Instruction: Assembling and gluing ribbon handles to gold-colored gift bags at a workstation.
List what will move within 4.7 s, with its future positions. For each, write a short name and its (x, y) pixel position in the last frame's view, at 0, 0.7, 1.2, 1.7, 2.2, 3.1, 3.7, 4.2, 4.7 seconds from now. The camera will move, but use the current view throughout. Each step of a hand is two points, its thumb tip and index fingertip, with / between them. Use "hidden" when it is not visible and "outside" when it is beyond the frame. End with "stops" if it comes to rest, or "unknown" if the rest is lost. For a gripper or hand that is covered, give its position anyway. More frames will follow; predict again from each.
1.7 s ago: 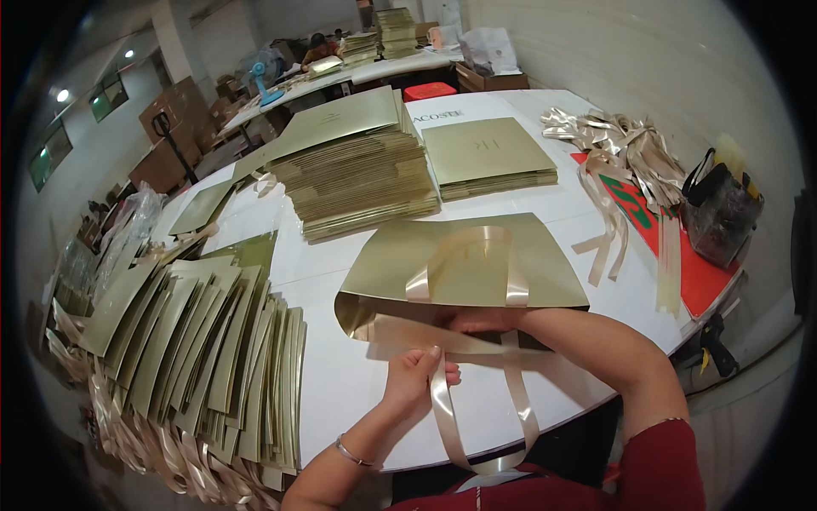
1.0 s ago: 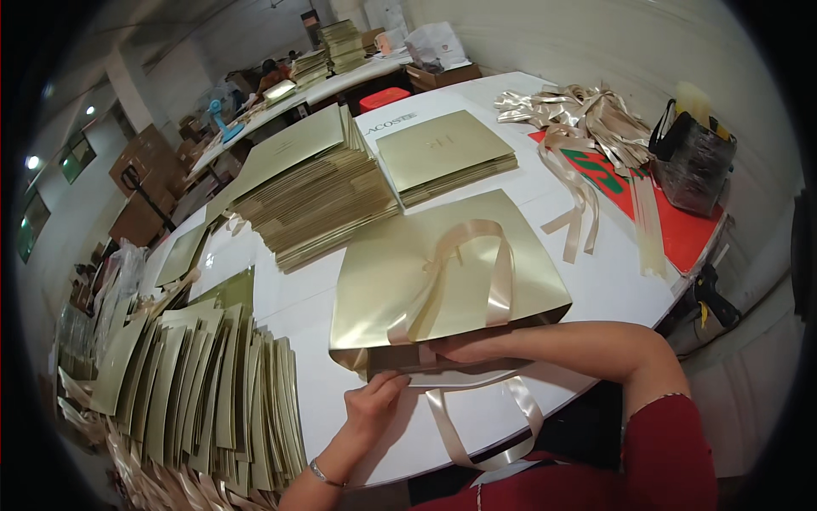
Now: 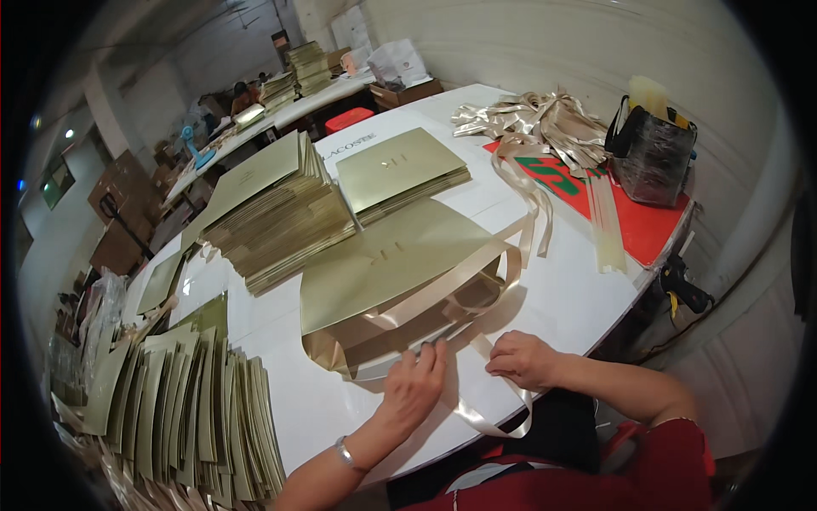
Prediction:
gold gift bag: (398, 284) (408, 284) (412, 284) (407, 286) (406, 287) (404, 290) (416, 283) stops
black and yellow glue gun: (683, 286) (683, 286) (683, 286) (683, 286) (673, 303) (533, 347) (514, 362) (476, 372) (480, 370)
champagne satin ribbon: (504, 432) (492, 450) (492, 450) (492, 450) (492, 450) (491, 453) (482, 455) stops
champagne satin ribbon: (500, 245) (524, 256) (408, 123) (413, 228) stops
left hand: (432, 370)/(437, 346) (462, 349)/(456, 342) (478, 336)/(479, 332) (470, 340)/(472, 336) (460, 340)/(460, 331) (457, 329)/(459, 320) (396, 359)/(396, 345) (400, 360)/(405, 350) (400, 355)/(401, 341)
right hand: (495, 376)/(492, 371) (528, 282)/(530, 280) (428, 120)/(421, 133) (589, 215)/(591, 206) (660, 306)/(654, 305) (535, 399)/(526, 374) (522, 414)/(513, 391) (496, 423)/(480, 405) (499, 420)/(482, 400)

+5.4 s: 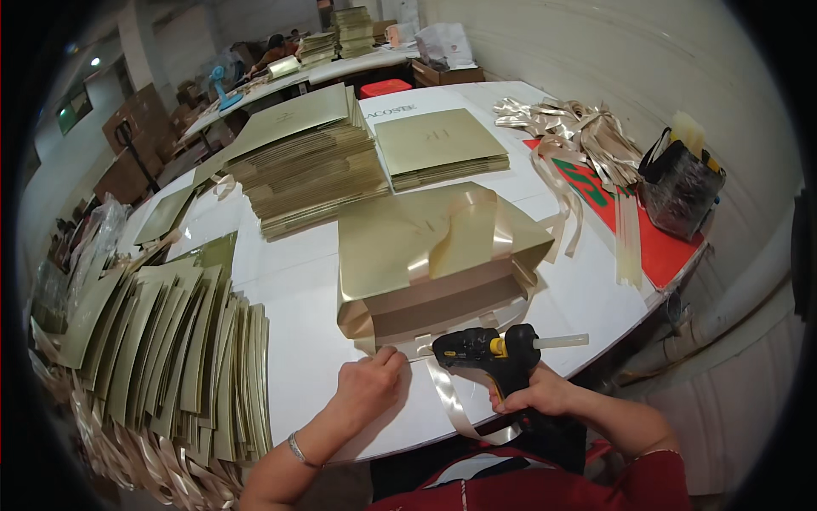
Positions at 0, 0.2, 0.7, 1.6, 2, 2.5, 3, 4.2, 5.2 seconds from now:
black and yellow glue gun: (497, 356) (487, 341) (507, 327) (549, 315) (540, 311) (453, 334) (466, 333) (683, 306) (681, 314)
left hand: (396, 375)/(403, 361) (402, 378)/(407, 368) (419, 380)/(416, 382) (402, 368)/(397, 365) (404, 367)/(397, 365) (408, 367)/(402, 366) (408, 368)/(402, 367) (386, 322)/(379, 327) (424, 333)/(416, 315)
right hand: (501, 409)/(492, 390) (494, 397)/(477, 370) (522, 369)/(512, 353) (543, 363)/(541, 349) (554, 362)/(557, 341) (471, 374)/(452, 358) (483, 379)/(471, 358) (666, 311)/(676, 312) (481, 323)/(485, 307)

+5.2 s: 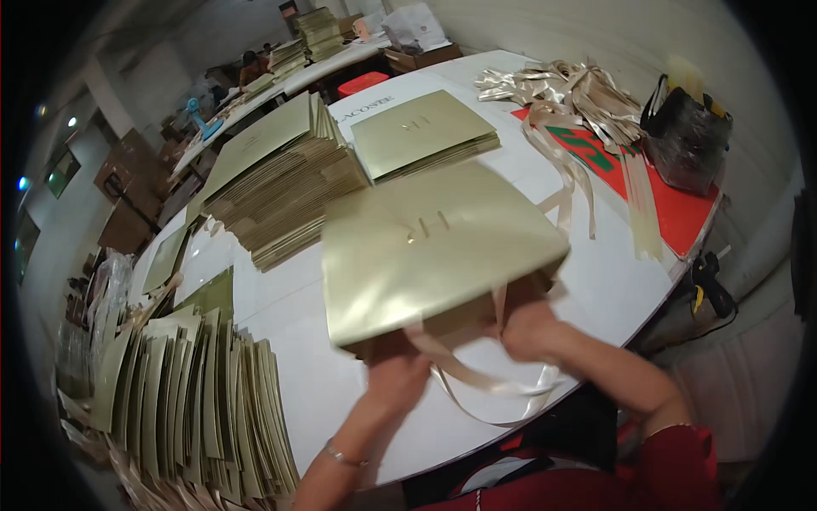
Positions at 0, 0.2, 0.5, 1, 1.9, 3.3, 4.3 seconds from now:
gold gift bag: (440, 255) (433, 258) (429, 263) (420, 268) (438, 264) (446, 278) (253, 298)
left hand: (434, 344)/(423, 325) (437, 378)/(416, 354) (393, 370)/(384, 350) (389, 362)/(386, 358) (419, 340)/(422, 336) (416, 395)/(420, 378) (314, 427)/(286, 413)
right hand: (493, 325)/(497, 305) (491, 328)/(505, 337) (503, 324)/(524, 328) (480, 319)/(476, 312) (459, 362)/(453, 351) (512, 351)/(505, 331) (438, 366)/(427, 333)

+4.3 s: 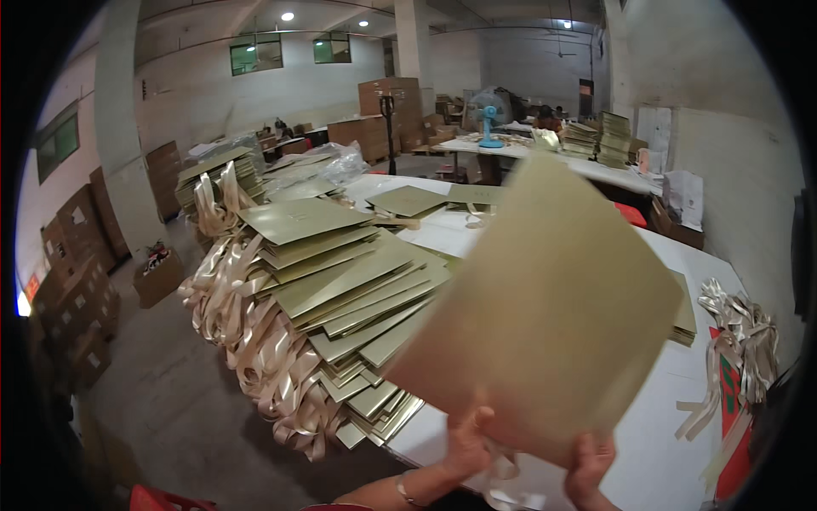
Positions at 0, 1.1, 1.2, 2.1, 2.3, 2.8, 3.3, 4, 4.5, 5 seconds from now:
gold gift bag: (546, 313) (324, 238) stops
gold gift bag: (683, 304) (659, 301) (654, 315) (641, 404) (625, 388) (631, 438) (597, 391) (596, 378) stops
champagne satin ribbon: hidden hidden hidden hidden hidden hidden (726, 397) (723, 413) (646, 463) (603, 474)
left hand: (493, 413)/(487, 390) (388, 300)/(377, 292) (448, 331)/(437, 322) (600, 446)/(588, 440) (585, 365)/(581, 384) (516, 478)/(536, 449) (521, 402)/(511, 411) (586, 470)/(600, 454) (532, 475)/(528, 480) (453, 398)/(456, 405)
right hand: (583, 439)/(592, 417) (655, 342)/(661, 321) (646, 359)/(647, 355) (598, 462)/(603, 444) (653, 430)/(642, 429) (650, 497)/(662, 476) (671, 455)/(665, 450) (705, 440)/(700, 437) (694, 429)/(689, 427) (675, 448)/(672, 445)

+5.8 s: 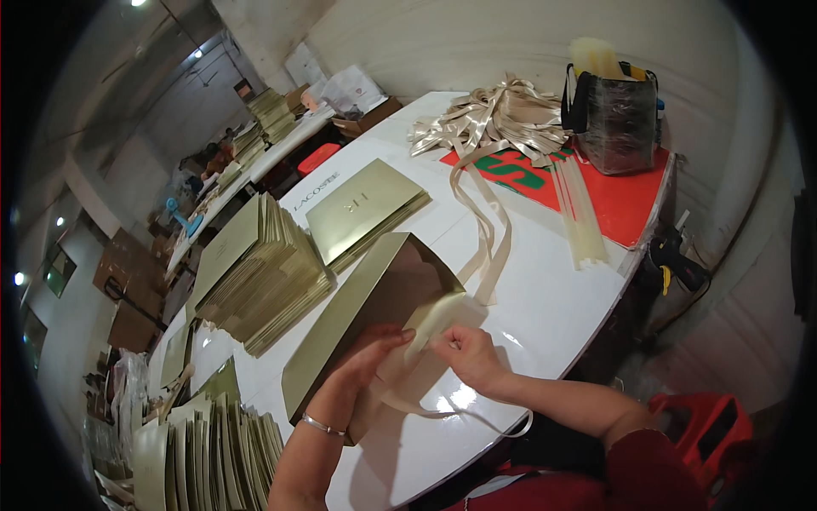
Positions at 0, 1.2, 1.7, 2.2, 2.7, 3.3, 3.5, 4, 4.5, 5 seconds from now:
gold gift bag: (377, 332) (377, 349) (367, 354) (364, 357) (347, 351) (349, 354) (362, 348) (365, 351) (362, 332) (361, 324)
champagne satin ribbon: (511, 432) (494, 453) (491, 454) (439, 505) (455, 486) (460, 481) (472, 479) (496, 469) (496, 469) (506, 449)
left hand: (412, 333)/(412, 338) (421, 362)/(414, 354) (451, 449)/(411, 380) (396, 465)/(403, 461) (371, 416)/(382, 414) (374, 405)/(387, 413) (381, 409)/(394, 417) (387, 417)/(378, 411) (379, 417)/(374, 413) (374, 404)/(373, 404)
right hand: (431, 340)/(440, 352) (453, 377)/(471, 379) (416, 422)/(410, 425) (401, 455)/(397, 450) (372, 388)/(378, 371) (365, 392)/(372, 381) (377, 389)/(379, 391) (388, 398)/(375, 384) (483, 332)/(482, 329) (489, 385)/(473, 383)

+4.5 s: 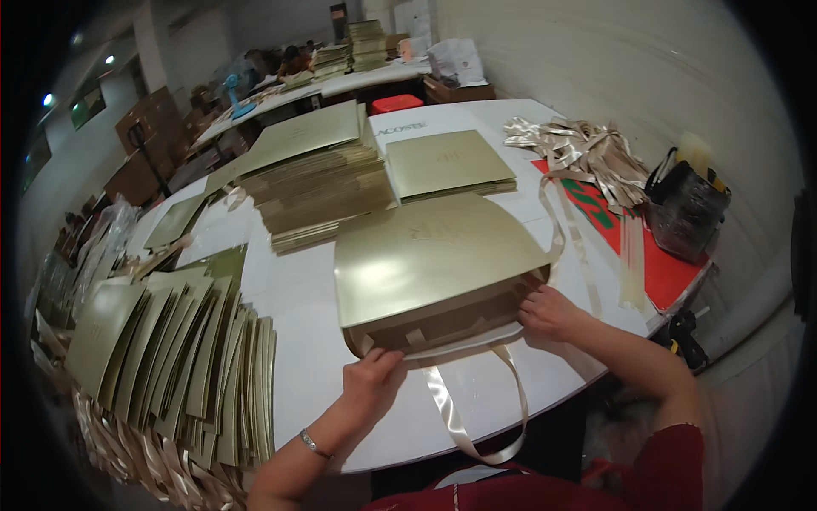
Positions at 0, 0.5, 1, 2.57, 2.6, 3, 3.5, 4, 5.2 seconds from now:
black and yellow glue gun: (686, 339) (686, 339) (686, 339) (676, 341) (679, 347) (563, 359) (557, 337) (524, 363) (464, 341)
champagne satin ribbon: (498, 457) (511, 437) (506, 450) (498, 451) stops
left hand: (403, 365)/(401, 359) (402, 351)/(403, 349) (404, 350)/(401, 349) (478, 372)/(473, 340) (475, 373)/(471, 341) (485, 379)/(479, 345) (485, 379)/(476, 348) (411, 374)/(415, 370) (419, 379)/(419, 380)
right hand: (529, 322)/(530, 320) (516, 372)/(505, 365) (496, 381)/(497, 375) (663, 353)/(665, 343) (661, 356)/(667, 343) (546, 409)/(539, 386) (548, 381)/(543, 368) (526, 408)/(510, 391) (467, 380)/(455, 372)

